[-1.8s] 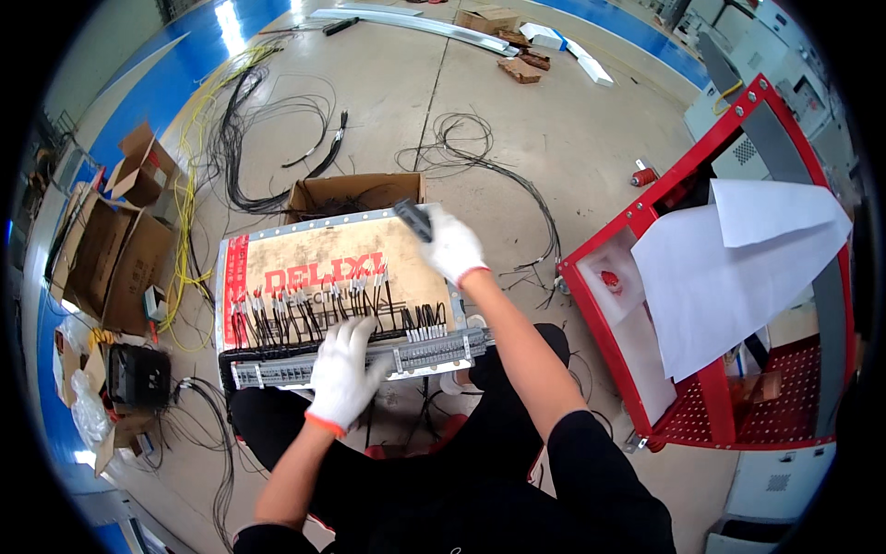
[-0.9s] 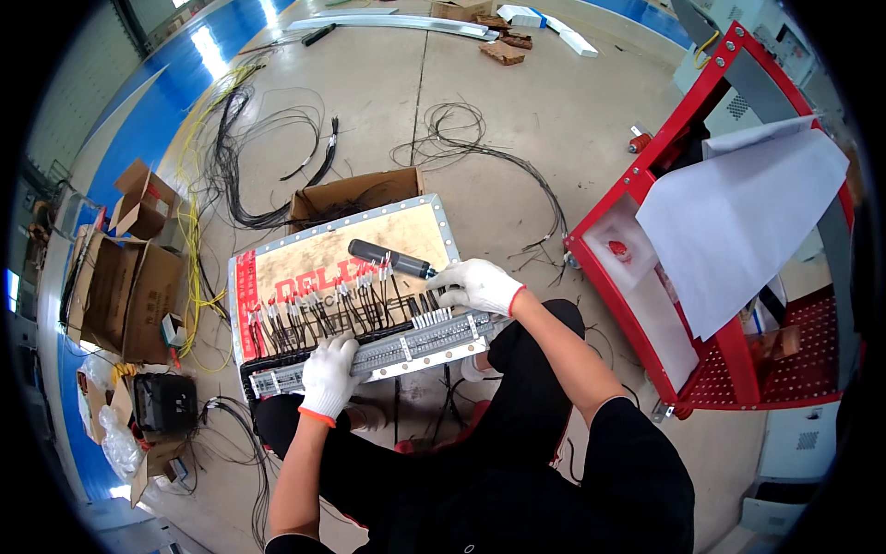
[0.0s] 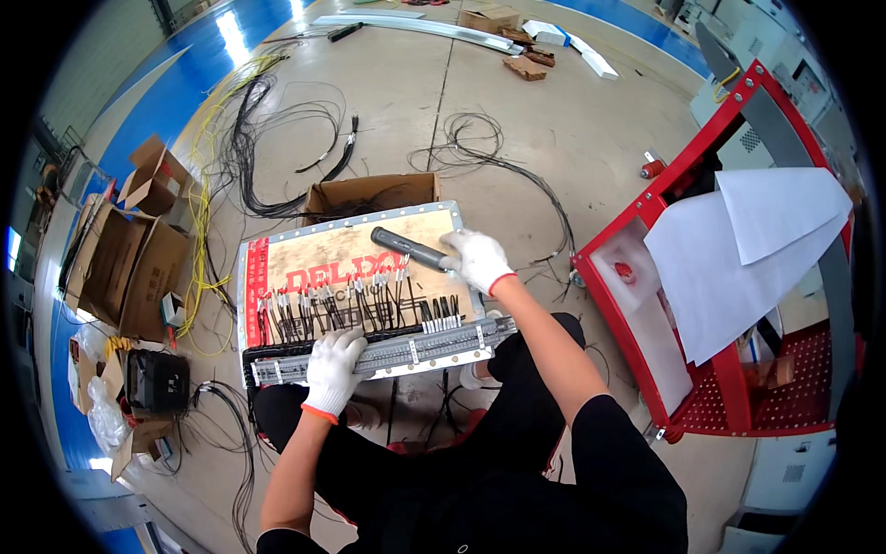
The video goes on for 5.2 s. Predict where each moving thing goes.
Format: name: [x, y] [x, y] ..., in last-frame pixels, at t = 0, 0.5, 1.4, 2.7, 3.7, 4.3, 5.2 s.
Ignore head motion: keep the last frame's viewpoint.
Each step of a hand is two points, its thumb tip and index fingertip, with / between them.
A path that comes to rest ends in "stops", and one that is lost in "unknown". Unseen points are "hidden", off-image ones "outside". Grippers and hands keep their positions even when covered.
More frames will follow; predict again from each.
terminal block rail with black wire harness: [381, 355] [347, 356] [295, 362] [371, 348] [378, 345] [370, 347] [386, 348]
left hand: [367, 372]/[363, 345] [366, 356]/[368, 343] [353, 296]/[343, 286] [270, 384]/[251, 361] [295, 429]/[308, 434] [330, 478]/[306, 464] [258, 407]/[235, 396]
right hand: [442, 264]/[445, 245] [428, 304]/[431, 275] [412, 381]/[403, 338] [392, 361]/[381, 322] [388, 363]/[380, 327] [392, 361]/[382, 323] [411, 352]/[392, 323]

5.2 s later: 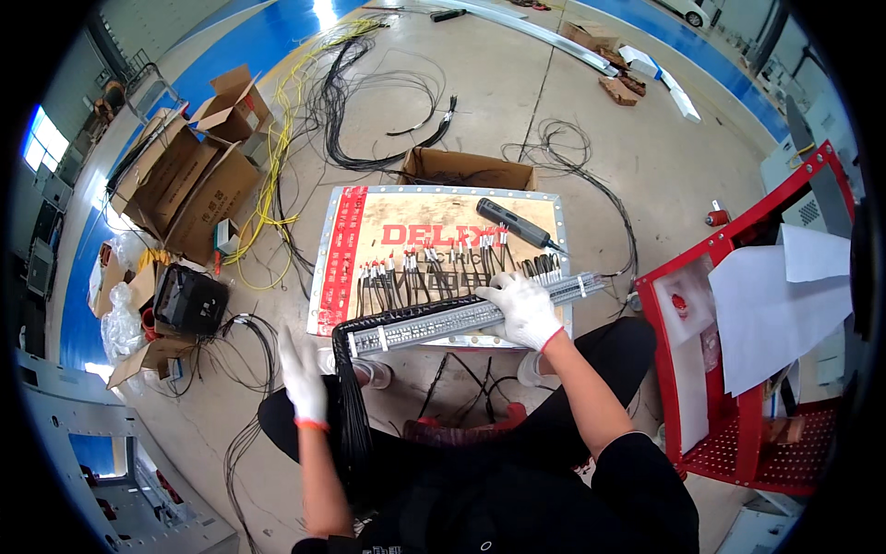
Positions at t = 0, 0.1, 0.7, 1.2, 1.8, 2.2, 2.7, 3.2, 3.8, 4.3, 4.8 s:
terminal block rail with black wire harness: [468, 317] [463, 316] [485, 341] [485, 339] [485, 337] [487, 341] [492, 337] stops
metal-edged plywood board with red lettering: [440, 258] [440, 258] [448, 289] stops
left hand: [314, 349]/[288, 333] [301, 325]/[296, 318] [334, 389]/[323, 385] [370, 366]/[357, 335] [441, 359]/[436, 322] [517, 318]/[512, 304] [527, 331]/[512, 298] [518, 307]/[511, 288] [523, 276]/[513, 270] [524, 288]/[509, 285] [519, 288]/[516, 277]
right hand: [492, 325]/[481, 293] [484, 327]/[475, 294] [506, 349]/[493, 317] [502, 346]/[494, 310] [508, 344]/[498, 310] [539, 273]/[540, 265] [517, 283]/[524, 271] [522, 260]/[527, 258] [517, 255]/[514, 248] [518, 254]/[516, 252] [540, 301]/[548, 286]

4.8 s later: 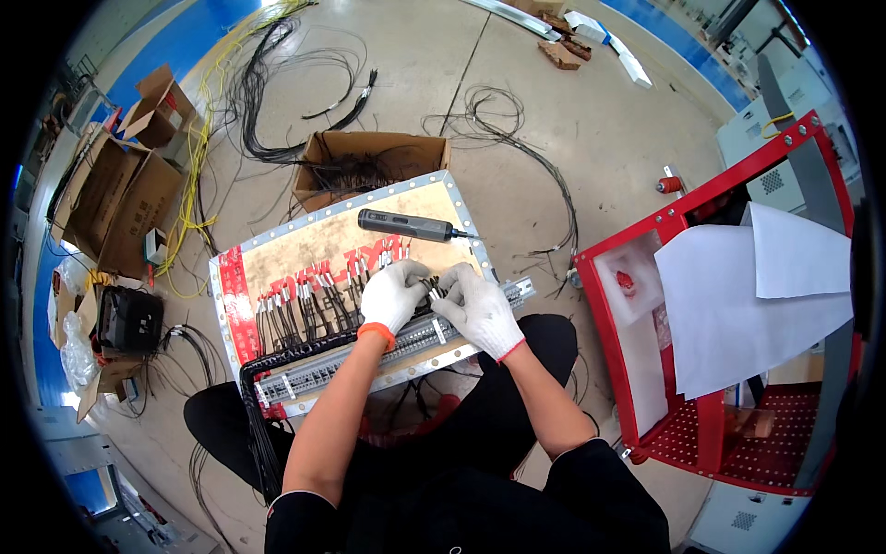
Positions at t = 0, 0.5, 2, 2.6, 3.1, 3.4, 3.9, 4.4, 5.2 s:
dark grey electric screwdriver: [407, 226] [407, 226] [407, 226] [407, 226] [402, 226] [419, 201] [514, 292] [500, 327] [497, 309]
right hand: [438, 304]/[449, 286] [433, 309]/[442, 291] [432, 312]/[441, 291] [439, 315]/[445, 291] [406, 240]/[406, 215] [420, 219]/[425, 191] [472, 299]/[487, 273] [452, 338]/[489, 301] [450, 319]/[488, 275]

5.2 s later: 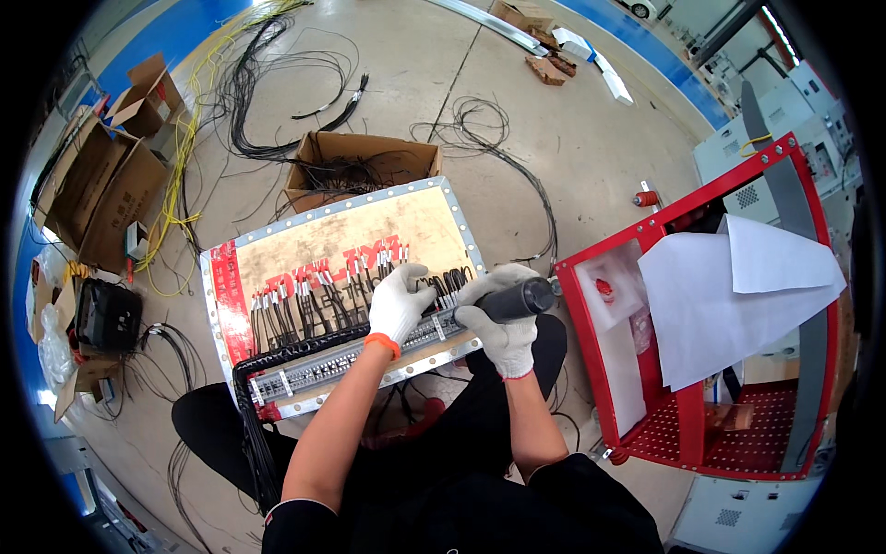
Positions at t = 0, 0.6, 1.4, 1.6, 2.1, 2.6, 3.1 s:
dark grey electric screwdriver: [507, 303] [500, 323] [501, 320] [505, 326] [500, 326] [493, 318] [517, 291]
left hand: [430, 291]/[423, 275] [431, 292]/[424, 275] [430, 297]/[426, 279] [429, 296]/[425, 276] [430, 301]/[432, 277] [430, 309]/[432, 284] [430, 298]/[425, 278]
right hand: [459, 314]/[496, 273] [463, 330]/[497, 299] [463, 329]/[500, 299] [457, 324]/[501, 303] [456, 334]/[506, 307] [458, 347]/[492, 309] [512, 277]/[512, 277]

